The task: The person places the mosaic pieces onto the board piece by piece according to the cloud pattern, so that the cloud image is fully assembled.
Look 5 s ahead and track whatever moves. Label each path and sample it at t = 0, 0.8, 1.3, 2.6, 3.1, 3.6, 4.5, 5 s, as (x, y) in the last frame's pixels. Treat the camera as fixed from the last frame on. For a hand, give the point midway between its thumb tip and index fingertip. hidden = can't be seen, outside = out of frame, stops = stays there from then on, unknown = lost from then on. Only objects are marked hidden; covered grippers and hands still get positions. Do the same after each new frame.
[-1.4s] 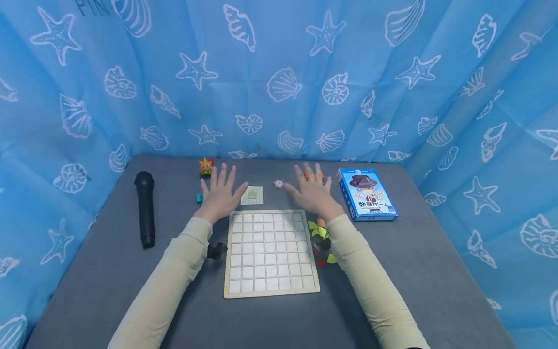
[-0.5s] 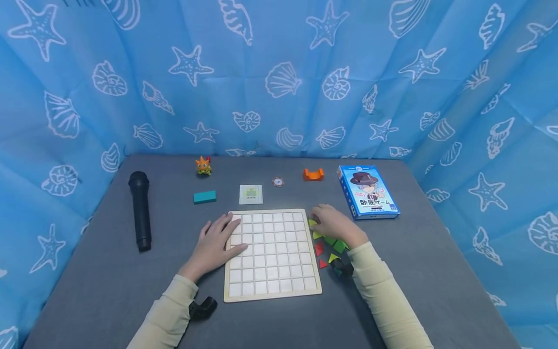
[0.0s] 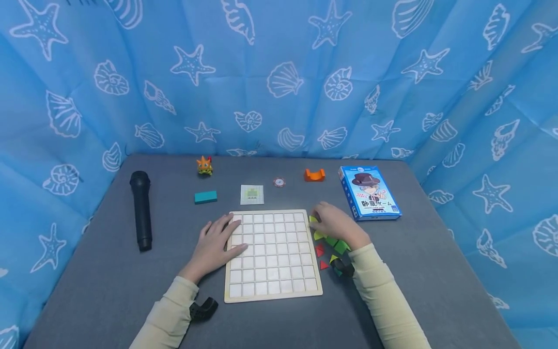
yellow quarter-circle tile: (313, 220) (265, 222) (262, 228) stops
right hand: (315, 223) (269, 223) (264, 228) (264, 228) (293, 216) (336, 228) (337, 230) (329, 223)

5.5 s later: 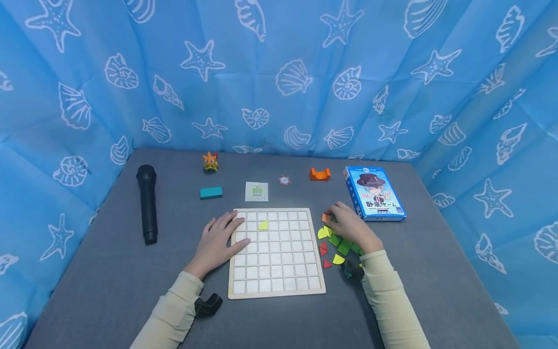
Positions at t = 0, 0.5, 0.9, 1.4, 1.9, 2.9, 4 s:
orange square tile: (325, 217) (316, 215) (288, 222) (274, 225) stops
right hand: (330, 220) (321, 217) (294, 223) (280, 226) (278, 226) (294, 216) (335, 227)

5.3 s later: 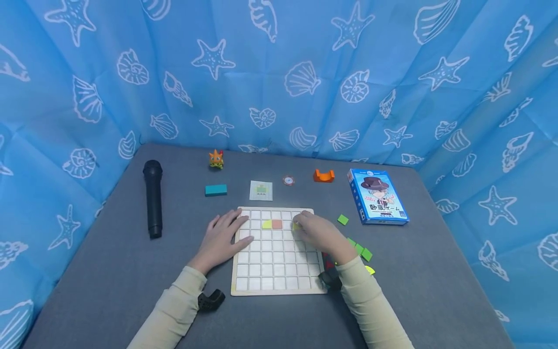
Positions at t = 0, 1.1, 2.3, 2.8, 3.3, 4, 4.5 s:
right hand: (300, 228) (290, 225) (310, 218) (334, 228) (329, 223) stops

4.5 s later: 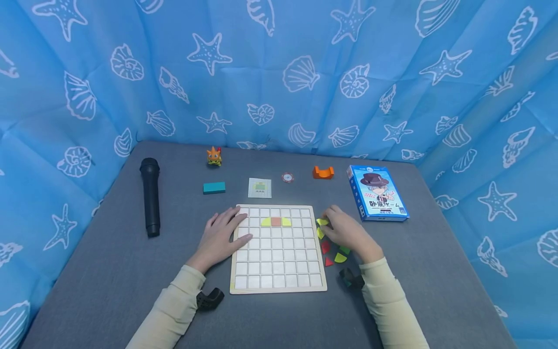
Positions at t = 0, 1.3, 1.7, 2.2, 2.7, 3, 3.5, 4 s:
yellow quarter-circle tile: (322, 222) (297, 232) stops
right hand: (326, 224) (303, 232) (302, 234) (301, 235) (323, 223) (328, 229) (324, 232) (330, 232)

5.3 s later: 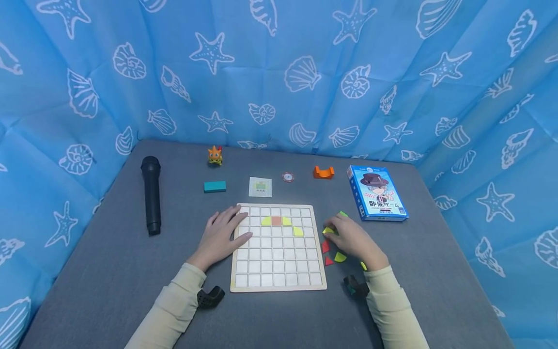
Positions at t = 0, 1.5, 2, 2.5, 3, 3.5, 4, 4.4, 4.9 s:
yellow quarter-circle tile: (328, 231) (299, 240) stops
green square tile: (366, 250) (366, 250) (366, 250) (366, 250) (366, 250) (366, 250) (366, 248) (365, 248) (354, 238)
right hand: (329, 232) (307, 242) (306, 242) (305, 242) (319, 238) (370, 244) (371, 250) (372, 249) (360, 240)

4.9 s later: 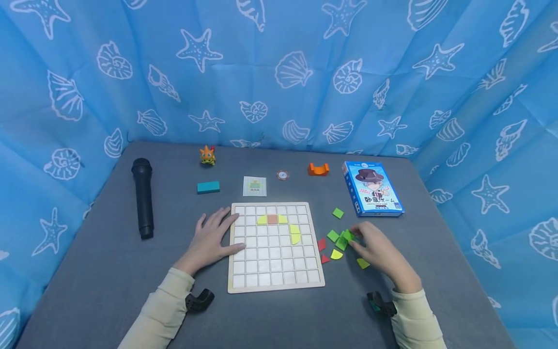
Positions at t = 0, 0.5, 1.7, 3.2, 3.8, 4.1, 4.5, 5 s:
green square tile: (349, 236) (305, 233) (283, 230) stops
green square tile: (353, 242) (353, 242) (353, 242) (353, 242) (354, 240) (355, 239) (345, 238) (295, 242)
right hand: (355, 238) (314, 235) (291, 233) (357, 242) (358, 242) (359, 241) (344, 242) (304, 246)

